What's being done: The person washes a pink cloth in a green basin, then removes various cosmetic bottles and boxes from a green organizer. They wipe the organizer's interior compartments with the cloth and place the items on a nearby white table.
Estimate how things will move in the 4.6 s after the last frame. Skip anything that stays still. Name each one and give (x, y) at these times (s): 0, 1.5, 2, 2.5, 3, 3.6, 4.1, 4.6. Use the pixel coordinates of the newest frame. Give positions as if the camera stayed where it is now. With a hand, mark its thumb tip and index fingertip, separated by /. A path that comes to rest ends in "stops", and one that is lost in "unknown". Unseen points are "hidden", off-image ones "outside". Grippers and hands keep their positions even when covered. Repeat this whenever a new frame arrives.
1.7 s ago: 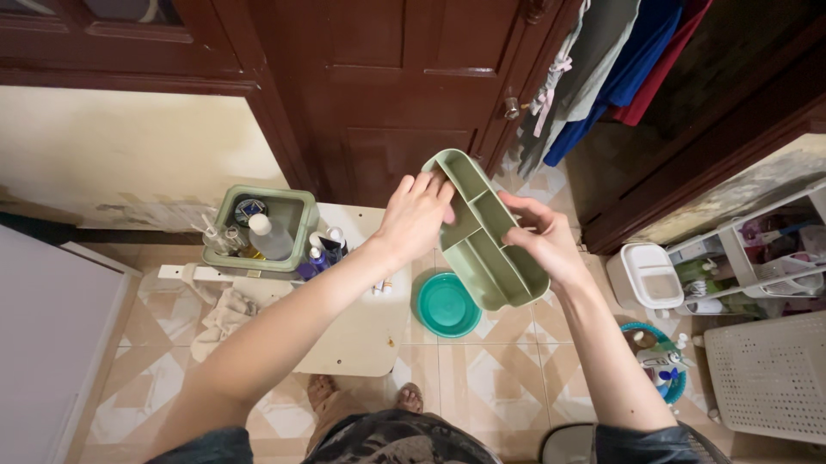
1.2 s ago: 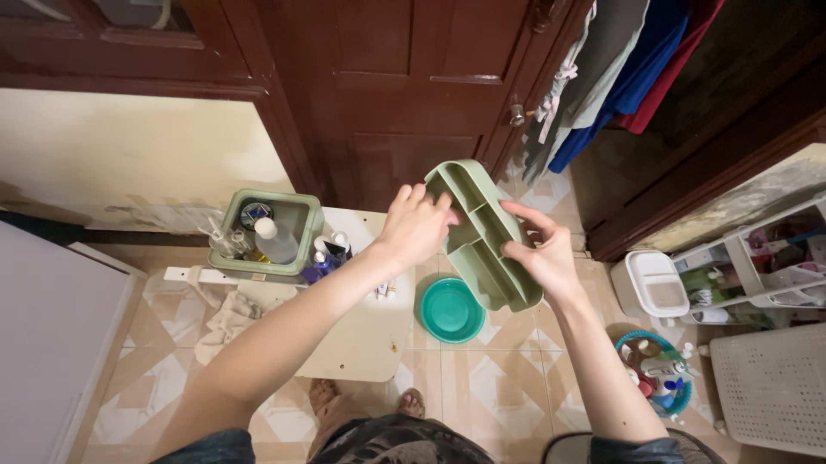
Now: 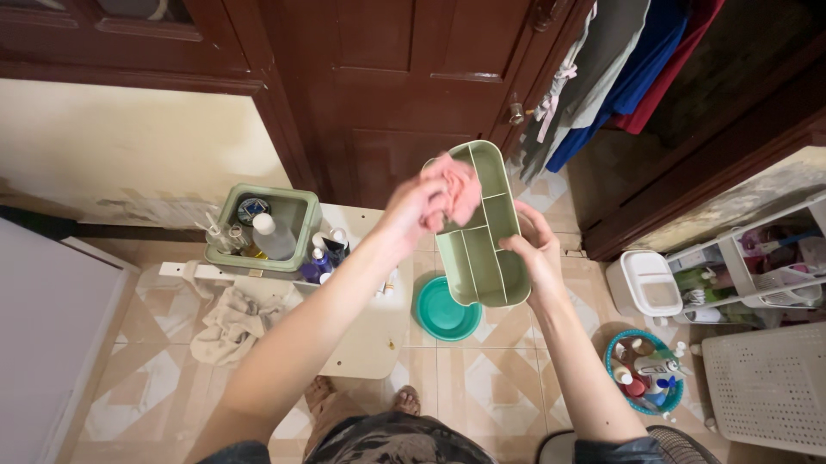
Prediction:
green divided organizer tray: (480, 226) (481, 257) (474, 258) (477, 248) (478, 241) (491, 227) (475, 220) (474, 222)
pink cloth: (456, 189) (428, 200) (419, 209) (445, 206) (451, 203) (458, 197) (443, 221) (446, 229)
left hand: (442, 183)/(448, 166) (434, 228)/(436, 226) (426, 245)/(436, 229) (444, 217)/(453, 211) (455, 232)/(470, 222) (448, 178)/(458, 171) (455, 186)/(444, 200) (473, 213)/(473, 216)
right hand: (504, 244)/(508, 203) (496, 261)/(486, 227) (490, 266)/(486, 243) (496, 254)/(500, 228) (493, 252)/(502, 231) (494, 247)/(510, 226) (482, 263)/(496, 237) (481, 262)/(496, 239)

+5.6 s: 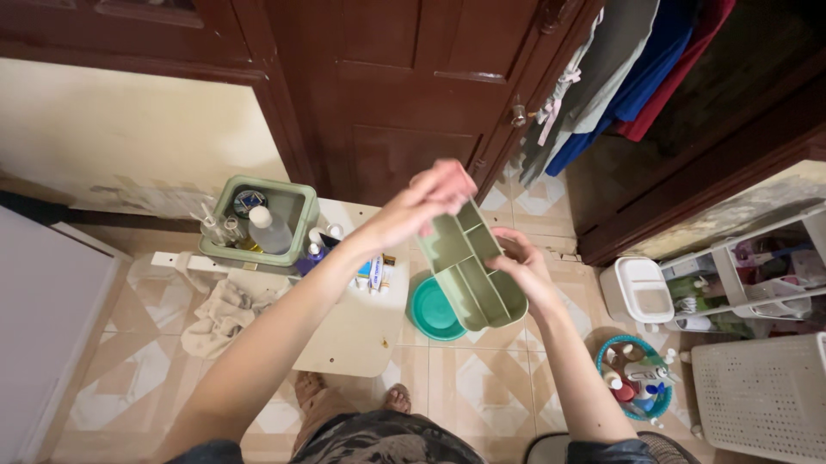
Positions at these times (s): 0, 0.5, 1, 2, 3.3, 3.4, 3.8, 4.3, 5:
green divided organizer tray: (469, 258) (457, 274) (444, 262) (453, 259) (448, 266) (449, 266) (455, 257) (451, 269) (456, 260)
pink cloth: (452, 183) (426, 222) (401, 218) (403, 201) (456, 228) (451, 224) (394, 206) (444, 270) (457, 268)
left hand: (447, 201)/(455, 165) (422, 228)/(424, 220) (391, 224)/(402, 207) (412, 200)/(412, 190) (450, 251)/(476, 232) (438, 252)/(464, 231) (399, 206)/(398, 170) (427, 270)/(450, 261) (453, 283)/(461, 275)
right hand: (492, 262)/(492, 232) (477, 285)/(473, 246) (468, 288)/(480, 245) (499, 270)/(495, 257) (492, 276)/(484, 255) (496, 275)/(487, 255) (507, 270)/(496, 251) (492, 277)/(484, 252) (496, 271)/(495, 241)

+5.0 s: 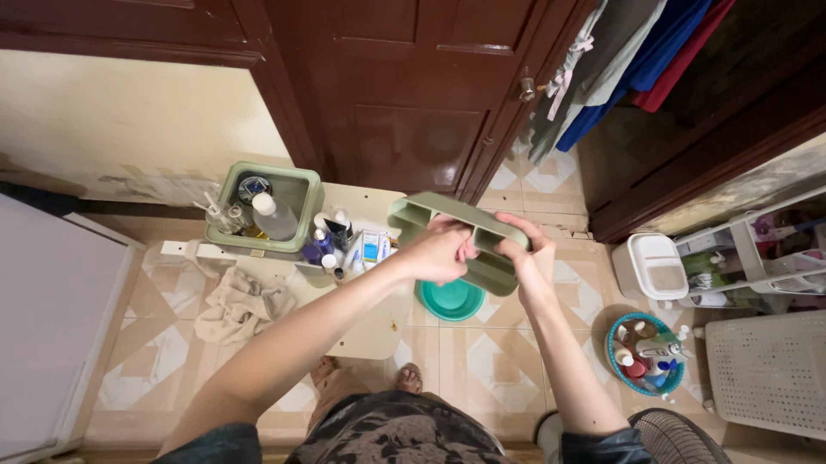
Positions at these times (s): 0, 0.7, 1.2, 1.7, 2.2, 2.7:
green divided organizer tray: (461, 238) (461, 222) (462, 225) (460, 249) (436, 235) (352, 241)
pink cloth: (462, 246) (471, 244) (461, 230) (453, 244) (434, 225) (290, 215)
left hand: (458, 261)/(467, 254) (484, 254)/(484, 246) (448, 252)/(473, 231) (430, 256)/(444, 235) (413, 233)/(433, 217) (255, 227)/(293, 221)
right hand: (502, 248)/(501, 218) (503, 246)/(506, 215) (510, 238)/(513, 212) (505, 246)/(503, 224) (502, 237)/(500, 215) (409, 232)/(408, 212)

